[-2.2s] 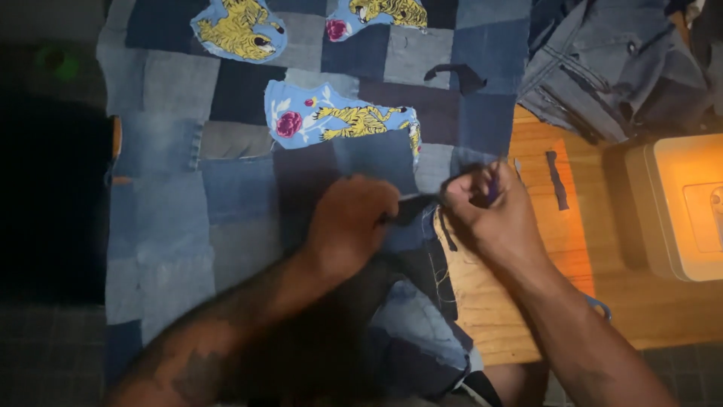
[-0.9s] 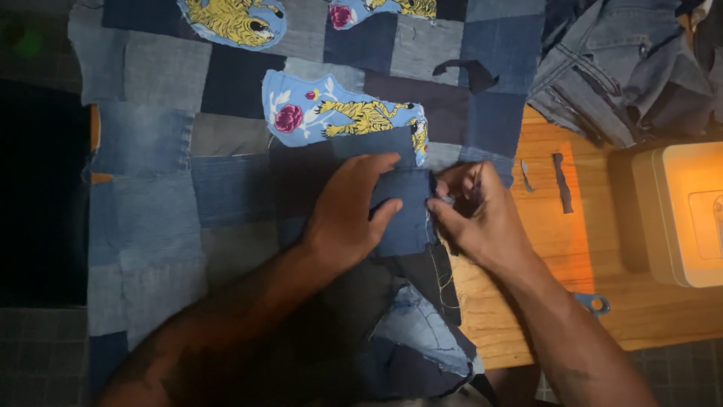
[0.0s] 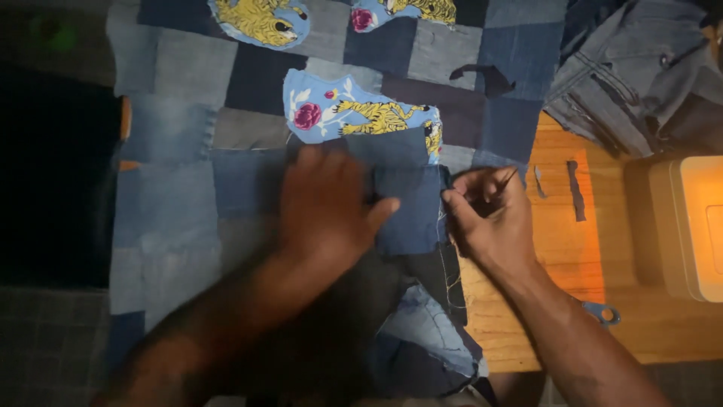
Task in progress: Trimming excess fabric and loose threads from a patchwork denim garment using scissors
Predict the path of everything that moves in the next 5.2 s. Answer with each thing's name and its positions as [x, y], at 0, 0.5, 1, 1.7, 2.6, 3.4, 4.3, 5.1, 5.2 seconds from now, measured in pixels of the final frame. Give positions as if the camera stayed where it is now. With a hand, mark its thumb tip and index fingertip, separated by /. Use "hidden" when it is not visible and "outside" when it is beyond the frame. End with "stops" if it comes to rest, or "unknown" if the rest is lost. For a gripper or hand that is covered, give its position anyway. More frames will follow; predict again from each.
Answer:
patchwork denim garment: [311, 190] [316, 197] [315, 205] [316, 207] [312, 197] [308, 190] [308, 199] stops
purple thread snips: [498, 190] [443, 222] [450, 228] [447, 233] [462, 254] hidden [600, 349] [494, 332] [475, 338]
left hand: [396, 209]/[360, 174] [413, 334]/[357, 288] [407, 306]/[381, 303] [333, 350]/[326, 361] [407, 234]/[413, 176] [421, 233]/[415, 161] [442, 260]/[433, 265] [393, 258]/[367, 203] [386, 250]/[347, 200]
right hand: [437, 193]/[464, 192] [418, 229]/[435, 225] [438, 293]/[422, 223] [445, 310]/[424, 222] [433, 267]/[463, 250] [617, 246]/[613, 246] [566, 311]/[530, 324] [487, 322]/[459, 303] [477, 333]/[445, 298]

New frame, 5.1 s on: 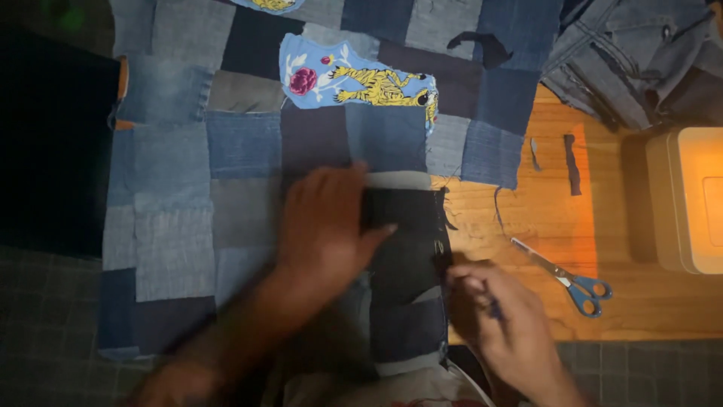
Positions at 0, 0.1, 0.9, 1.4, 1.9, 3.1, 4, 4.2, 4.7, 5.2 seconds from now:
patchwork denim garment: [311, 167] [311, 166] [307, 165] [309, 167] [307, 165] [310, 163] [292, 166] [287, 163] [292, 171] [290, 164]
purple thread snips: [488, 302] [468, 309] [583, 235] [585, 240] [551, 255] [456, 269] hidden hidden hidden hidden
left hand: [390, 228]/[365, 172] [383, 220]/[346, 170] [534, 262]/[508, 232] [518, 246]/[502, 224] [438, 244]/[440, 228] [327, 221]/[310, 193] [360, 215]/[339, 191] [341, 209]/[328, 192] [328, 224]/[269, 174] [303, 224]/[278, 206]
right hand: [481, 293]/[454, 274] [471, 305]/[440, 269] [558, 224]/[547, 247] [557, 228]/[547, 255] [525, 242]/[484, 240] [464, 263]/[433, 232] [438, 241]/[409, 203] [438, 241]/[414, 204] [436, 228]/[433, 216] [377, 166]/[379, 128]

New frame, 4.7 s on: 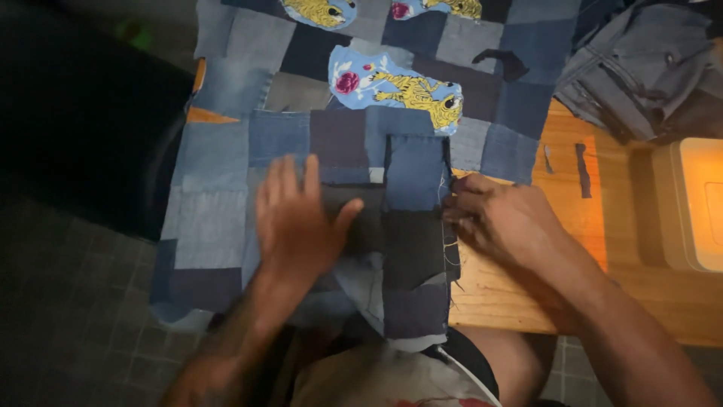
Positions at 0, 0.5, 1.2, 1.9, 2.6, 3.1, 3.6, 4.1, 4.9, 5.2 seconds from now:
purple thread snips: hidden hidden [432, 122] [456, 108] [452, 133] [460, 134] [461, 139] [465, 168] [476, 171] [463, 183]
left hand: [362, 206]/[314, 160] [340, 205]/[319, 189] [339, 219]/[315, 202] [346, 203]/[326, 181] [379, 152]/[369, 151] [416, 165]/[410, 124] [414, 153]/[403, 135] [426, 152]/[408, 141] [438, 223]/[436, 232] [440, 232]/[438, 240]
right hand: [458, 219]/[455, 209] [407, 162]/[411, 129] [405, 144]/[423, 132] [432, 119]/[441, 113] [422, 155]/[445, 158] [425, 153]/[441, 154] [425, 162]/[447, 170] [434, 184]/[452, 190] [479, 181]/[470, 157] [479, 204]/[457, 166]

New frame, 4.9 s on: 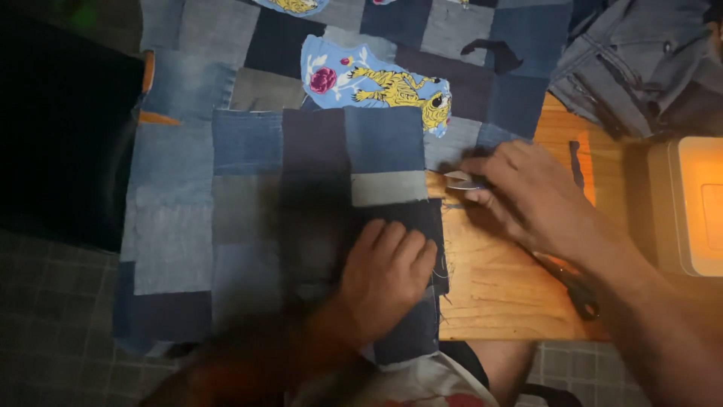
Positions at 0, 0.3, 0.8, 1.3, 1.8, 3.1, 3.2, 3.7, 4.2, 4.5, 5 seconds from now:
purple thread snips: [468, 183] [452, 191] hidden hidden hidden hidden hidden hidden hidden hidden hidden
left hand: [428, 242]/[426, 251] [430, 252]/[428, 258] [428, 252]/[430, 253] [423, 253]/[428, 255] [427, 252]/[430, 254] [422, 258]/[432, 263] [423, 262]/[433, 264] [432, 266]/[432, 269] [433, 267]/[434, 269] [433, 270]/[436, 270] [436, 274]/[439, 272]
right hand: [471, 195]/[460, 166] [469, 214]/[446, 173] [474, 191]/[422, 183] [477, 196]/[424, 189] [486, 192]/[434, 190] [466, 195]/[436, 195] [470, 193]/[445, 196] [490, 190]/[444, 199] [461, 197]/[428, 197] [485, 195]/[431, 201] [472, 195]/[430, 199]

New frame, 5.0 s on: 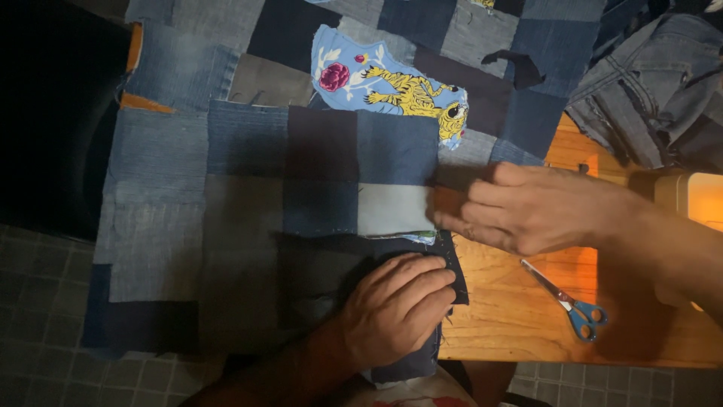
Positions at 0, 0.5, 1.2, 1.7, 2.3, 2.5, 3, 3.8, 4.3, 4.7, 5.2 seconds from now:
left hand: [450, 300]/[451, 296] [447, 302]/[454, 300] [449, 305]/[453, 305] [448, 305]/[454, 304] [449, 310]/[452, 309] [452, 310]/[452, 311] [453, 313]/[452, 316] [455, 320]/[456, 320] [455, 323]/[455, 324] [458, 328]/[456, 327] [421, 279]/[430, 251]
right hand: [483, 212]/[442, 214] [485, 214]/[440, 216] [484, 214]/[437, 217] [478, 222]/[437, 221] [482, 221]/[437, 223] [474, 224]/[434, 224] [471, 224]/[436, 227] [465, 230]/[432, 227] [473, 233]/[435, 230] [479, 221]/[446, 210] [436, 218]/[453, 177]

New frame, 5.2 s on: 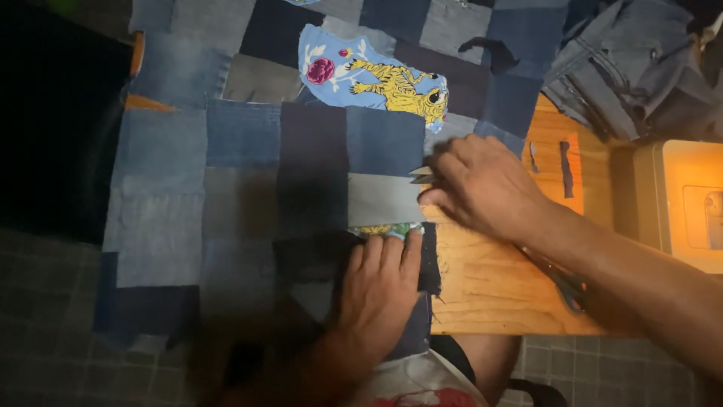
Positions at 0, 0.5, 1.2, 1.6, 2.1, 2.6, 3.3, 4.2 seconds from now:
purple thread snips: [429, 176] [440, 216] hidden hidden hidden hidden [422, 157] hidden
left hand: [410, 258]/[417, 230] [417, 258]/[422, 231] [413, 287]/[421, 246] [410, 291]/[418, 251] [410, 276]/[421, 241] [413, 258]/[421, 243] [415, 268]/[416, 271] [400, 274]/[415, 264]
right hand: [421, 199]/[436, 160] [466, 209]/[442, 193] [450, 212]/[429, 206] [445, 216]/[430, 208] [443, 220]/[434, 215] [447, 204]/[432, 190] [412, 191]/[433, 153] [445, 224]/[435, 214]

